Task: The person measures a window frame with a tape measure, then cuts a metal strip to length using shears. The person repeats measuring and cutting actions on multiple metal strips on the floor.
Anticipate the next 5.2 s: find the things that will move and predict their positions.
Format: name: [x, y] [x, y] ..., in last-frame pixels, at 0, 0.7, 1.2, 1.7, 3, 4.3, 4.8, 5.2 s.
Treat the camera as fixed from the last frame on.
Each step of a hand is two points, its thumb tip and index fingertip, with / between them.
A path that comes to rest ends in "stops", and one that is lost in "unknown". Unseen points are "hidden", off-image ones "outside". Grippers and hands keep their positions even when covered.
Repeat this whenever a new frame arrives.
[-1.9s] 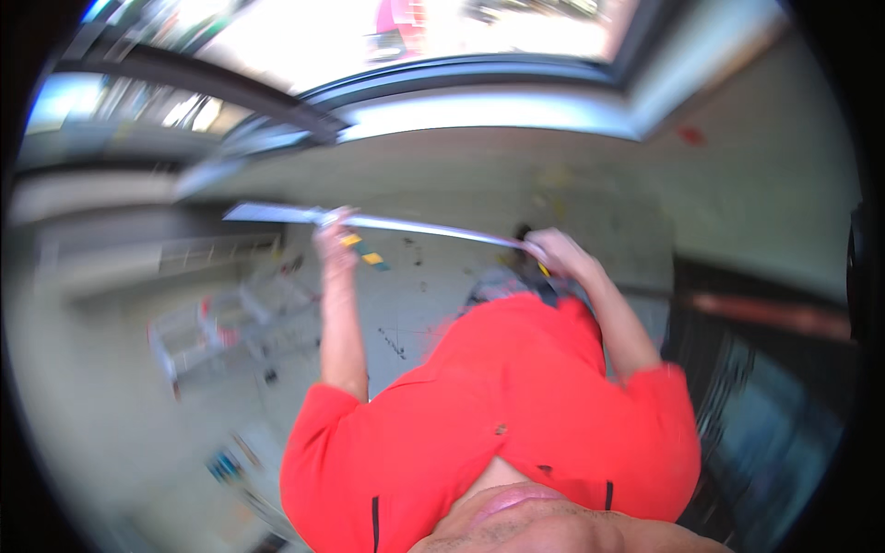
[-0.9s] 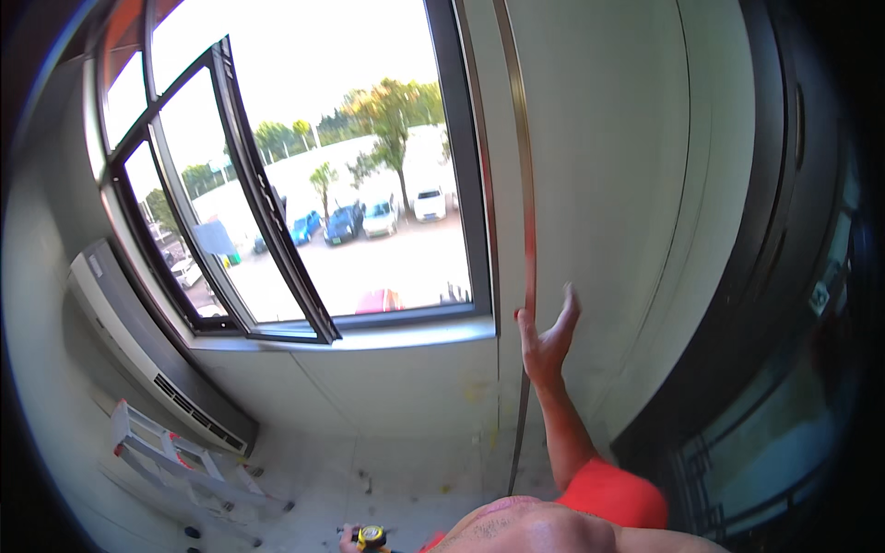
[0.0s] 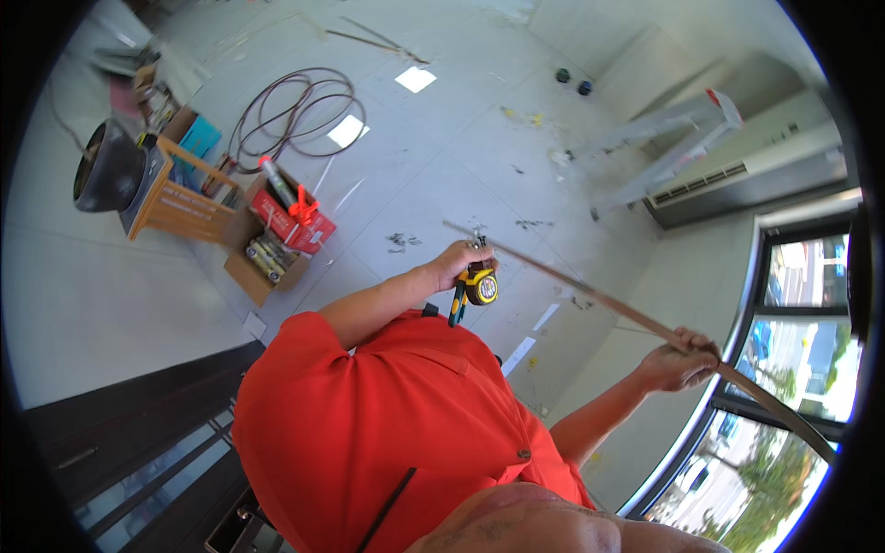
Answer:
yellow and black tape measure: [481, 288] [367, 18] outside outside outside [484, 61] [481, 66] [485, 54]
metal shears with yellow and green handles: [460, 293] [368, 93] outside outside [368, 1] [465, 68] [464, 72] [477, 75]
long bronze metal strip: [643, 321] outside outside outside outside [476, 91] [467, 88] [483, 85]
left hand: [492, 248]/[492, 260] [370, 75]/[379, 82] outside outside outside [469, 81]/[467, 79] [469, 82]/[466, 80] [484, 77]/[482, 83]
right hand: [720, 357]/[710, 345] outside outside outside [511, 6]/[507, 6] [468, 86]/[465, 92] [470, 86]/[466, 91] [469, 77]/[467, 82]

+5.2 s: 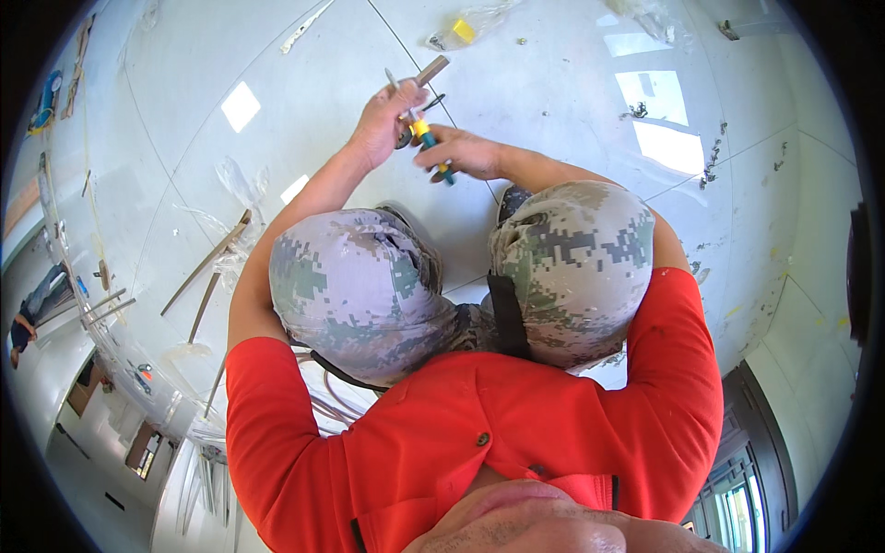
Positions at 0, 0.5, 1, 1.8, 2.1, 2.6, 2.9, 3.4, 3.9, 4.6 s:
yellow and black tape measure: [401, 134] [411, 127] [411, 127] [411, 127] [432, 133] [458, 142] stops
metal shears with yellow and green handles: [422, 129] [539, 121] [539, 121] [539, 121] [539, 121] [538, 122] [535, 122] [495, 77] [460, 68] [453, 53]
long bronze metal strip: [418, 83] [402, 97] [404, 100] [411, 99] [407, 91] [407, 89] [396, 80] [359, 56] [369, 25] [375, 33]
left hand: [406, 82]/[414, 89] [370, 132]/[368, 122] [377, 134]/[370, 122] [404, 117]/[399, 114] [401, 109]/[396, 107] [404, 107]/[397, 106] [395, 96]/[388, 84] [366, 75]/[353, 55] [374, 44]/[357, 25] [384, 49]/[375, 22]
right hand: [418, 156]/[412, 146] [486, 150]/[484, 114] [419, 159]/[402, 139] [449, 85]/[453, 81] [442, 166]/[425, 145] [534, 132]/[557, 109] [544, 156]/[556, 138] [486, 115]/[470, 107] [467, 113]/[451, 92] [470, 91]/[459, 50]

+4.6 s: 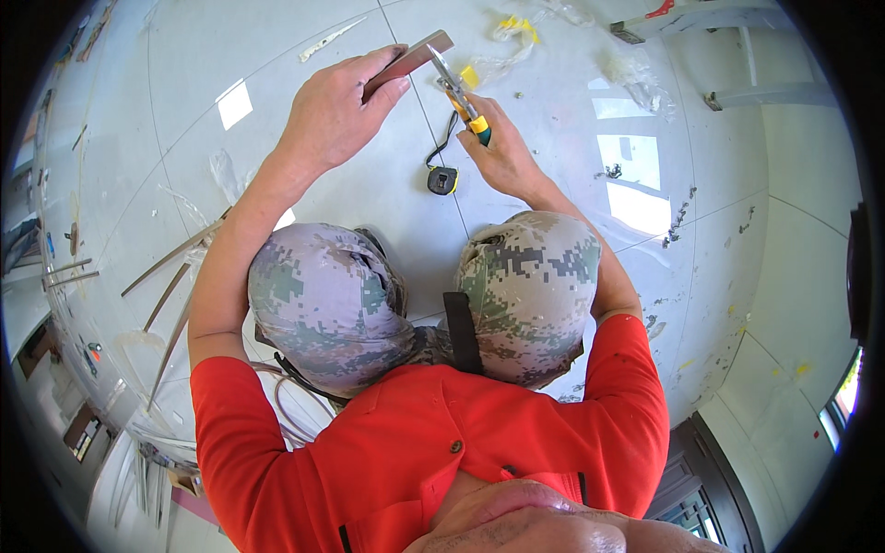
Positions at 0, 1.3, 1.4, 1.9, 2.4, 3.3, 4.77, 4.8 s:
metal shears with yellow and green handles: [460, 100] [469, 105] [470, 105] [469, 104] [466, 104] [512, 110] [461, 243] [459, 244]
long bronze metal strip: [398, 66] [406, 71] [407, 71] [406, 69] [407, 71] [339, 85] [317, 214] [317, 214]
left hand: [403, 84]/[400, 56] [403, 94]/[402, 60] [406, 94]/[404, 59] [403, 94]/[401, 58] [401, 96]/[399, 60] [342, 95]/[360, 98] [305, 241]/[350, 187] [306, 240]/[349, 186]
right hand: [465, 135]/[464, 96] [468, 139]/[473, 110] [469, 139]/[475, 109] [470, 138]/[475, 111] [464, 135]/[468, 119] [507, 164]/[489, 131] [557, 272]/[509, 193] [556, 271]/[508, 194]

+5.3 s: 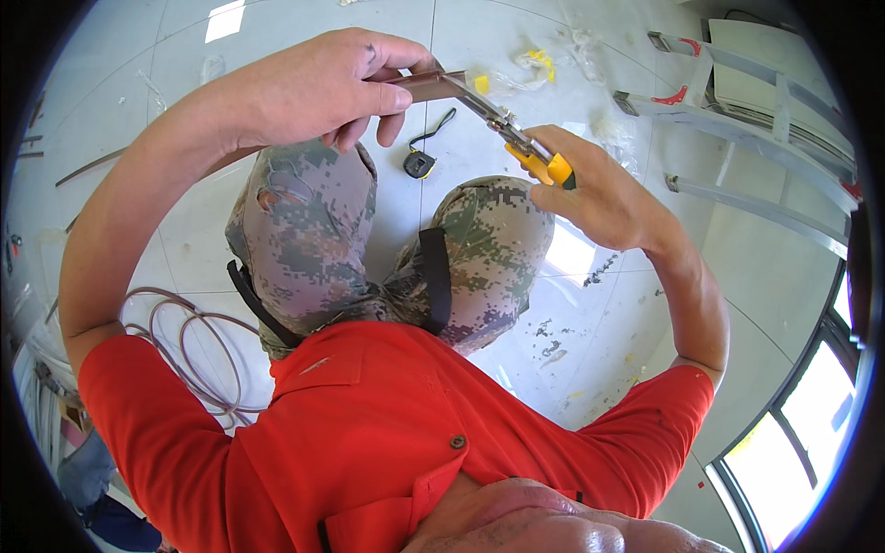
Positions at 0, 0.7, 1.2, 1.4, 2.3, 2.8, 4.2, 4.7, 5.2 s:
yellow and black tape measure: [419, 165] [419, 165] [419, 165] [419, 165] [419, 165] [419, 165] [354, 138] [256, 217] hidden
metal shears with yellow and green handles: [512, 135] [519, 131] [521, 130] [520, 131] [552, 104] [513, 122] hidden hidden hidden
long bronze metal strip: [418, 88] [423, 82] [424, 81] [425, 81] [389, 81] [372, 35] [241, 149] [201, 236] [205, 221]
left hand: [406, 98]/[433, 80] [411, 92]/[435, 75] [413, 91]/[431, 69] [414, 91]/[435, 67] [384, 94]/[410, 77] [364, 48]/[401, 12] [370, 136]/[366, 131] [270, 215]/[260, 206] [262, 200]/[257, 186]
right hand: [540, 192]/[523, 147] [540, 191]/[525, 138] [543, 186]/[528, 146] [541, 184]/[531, 156] [534, 139]/[531, 135] [504, 134]/[524, 134] [383, 120]/[383, 129] [411, 128]/[407, 119] [428, 134]/[427, 129]

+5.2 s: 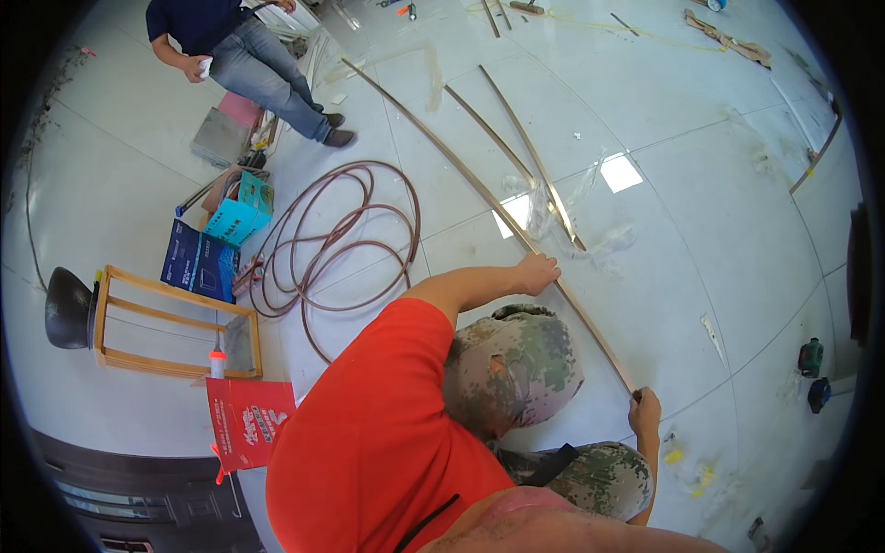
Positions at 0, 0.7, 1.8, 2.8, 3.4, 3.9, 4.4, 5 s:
metal shears with yellow and green handles: hidden hidden [656, 489] [733, 201] hidden outside hidden hidden
long bronze metal strip: [519, 232] [453, 171] stops
left hand: [543, 281]/[553, 273] [551, 264]/[548, 257] [570, 284]/[569, 281] [601, 116]/[599, 195] outside outside outside outside
right hand: [634, 401]/[638, 398] [636, 471]/[648, 480] [662, 485]/[663, 470] [704, 216]/[691, 222] unknown

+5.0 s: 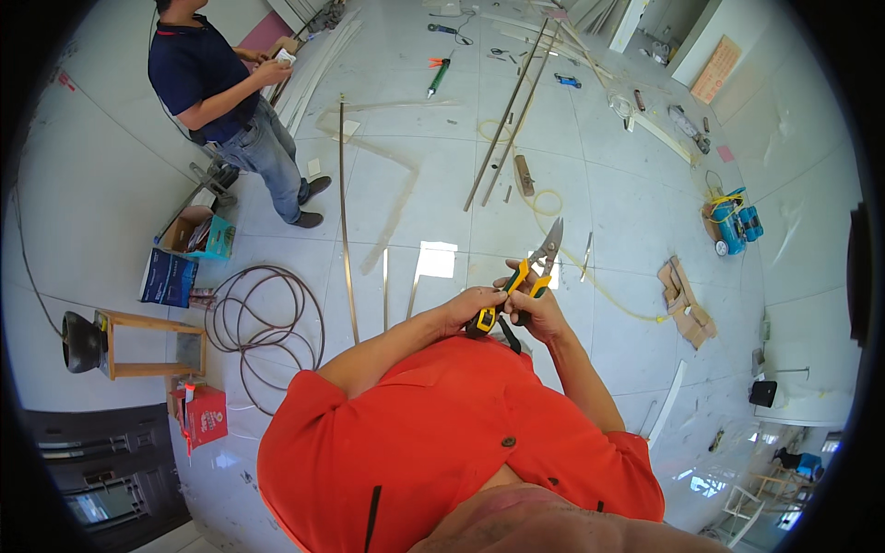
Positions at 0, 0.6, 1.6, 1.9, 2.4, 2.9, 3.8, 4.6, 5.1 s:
yellow and black tape measure: [483, 322] [487, 204] [519, 111] [504, 93] [486, 90] [419, 59] [355, 6] outside outside
metal shears with yellow and green handles: [534, 272] [530, 151] [544, 89] [531, 71] [490, 67] [423, 41] [357, 2] outside outside
left hand: [505, 295]/[508, 311] [503, 180]/[503, 197] [533, 102]/[531, 109] [519, 84]/[519, 92] [493, 80]/[485, 85] [430, 47]/[423, 57] outside/[362, 7] outside outside
right hand: [514, 292]/[509, 268] [539, 167]/[514, 162] [538, 89]/[528, 89] [526, 71]/[514, 72] [493, 70]/[487, 76] [422, 45]/[420, 47] [359, 2]/[358, 6] outside outside

